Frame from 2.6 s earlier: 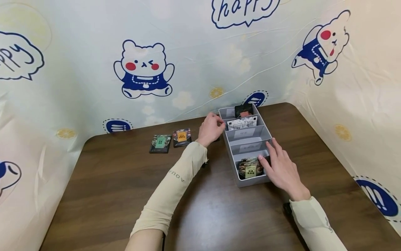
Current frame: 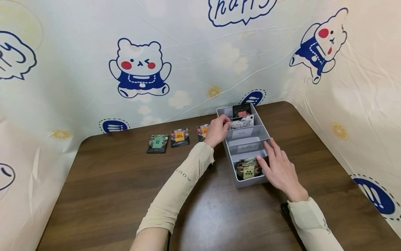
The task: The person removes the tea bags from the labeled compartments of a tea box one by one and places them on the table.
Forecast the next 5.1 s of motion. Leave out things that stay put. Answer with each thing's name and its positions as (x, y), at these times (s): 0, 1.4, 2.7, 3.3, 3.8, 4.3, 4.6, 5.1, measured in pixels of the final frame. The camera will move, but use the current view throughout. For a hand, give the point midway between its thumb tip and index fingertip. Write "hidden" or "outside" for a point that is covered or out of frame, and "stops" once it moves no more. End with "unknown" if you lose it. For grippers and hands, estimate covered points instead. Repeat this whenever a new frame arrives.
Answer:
white tea bag: (239, 123) (212, 115) (153, 165) (150, 168) (153, 169) stops
left hand: (225, 123) (197, 109) (142, 155) (138, 160) (140, 161) (140, 162) (140, 160) (144, 152)

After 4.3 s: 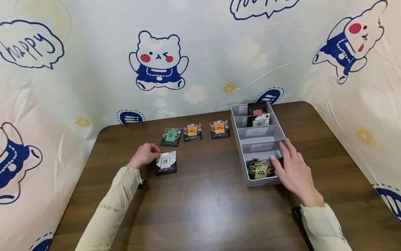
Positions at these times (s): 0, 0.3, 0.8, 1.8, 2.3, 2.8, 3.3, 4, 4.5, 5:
left hand: (153, 154) (154, 152) (158, 145) (177, 105) (212, 99) (238, 103) (243, 107) (245, 107) (246, 107) (250, 112)

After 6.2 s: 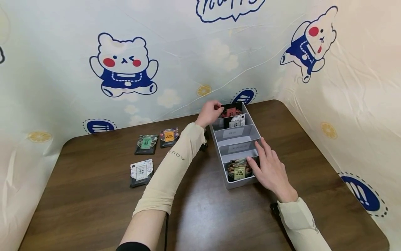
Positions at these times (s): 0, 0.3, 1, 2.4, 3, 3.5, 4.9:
red and black tea bag: (232, 111) (229, 108) (215, 105) (167, 131) (162, 147) (164, 157) (164, 166)
left hand: (218, 107) (214, 103) (199, 98) (157, 121) (151, 138) (150, 149) (152, 158)

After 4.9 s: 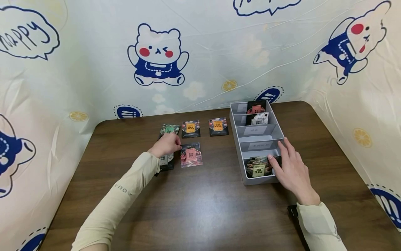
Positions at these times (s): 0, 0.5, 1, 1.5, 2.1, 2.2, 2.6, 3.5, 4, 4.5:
left hand: (175, 148) (176, 149) (177, 147) (180, 143) (189, 113) (196, 106) (221, 101) (243, 105) (244, 106) (247, 111)

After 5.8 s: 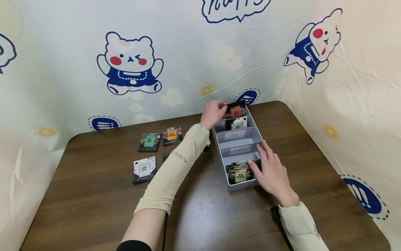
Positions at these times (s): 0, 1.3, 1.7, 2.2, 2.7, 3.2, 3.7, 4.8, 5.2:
red and black tea bag: (236, 110) (195, 108) (189, 121) (191, 135) (197, 155) (200, 158) (201, 159) (209, 163) (209, 163)
left hand: (221, 106) (181, 100) (175, 111) (177, 124) (184, 144) (187, 148) (188, 149) (189, 142) (204, 124)

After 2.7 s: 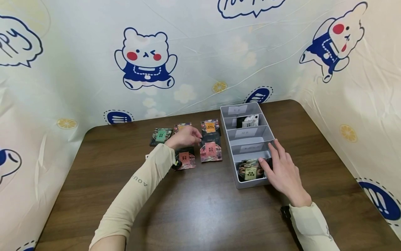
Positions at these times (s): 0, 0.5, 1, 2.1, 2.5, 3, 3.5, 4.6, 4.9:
red and black tea bag: (211, 149) (213, 152) (215, 153) (223, 156) stops
left hand: (195, 140) (197, 144) (198, 145) (200, 138) (216, 121) (231, 119) (233, 119) (238, 124) (238, 124)

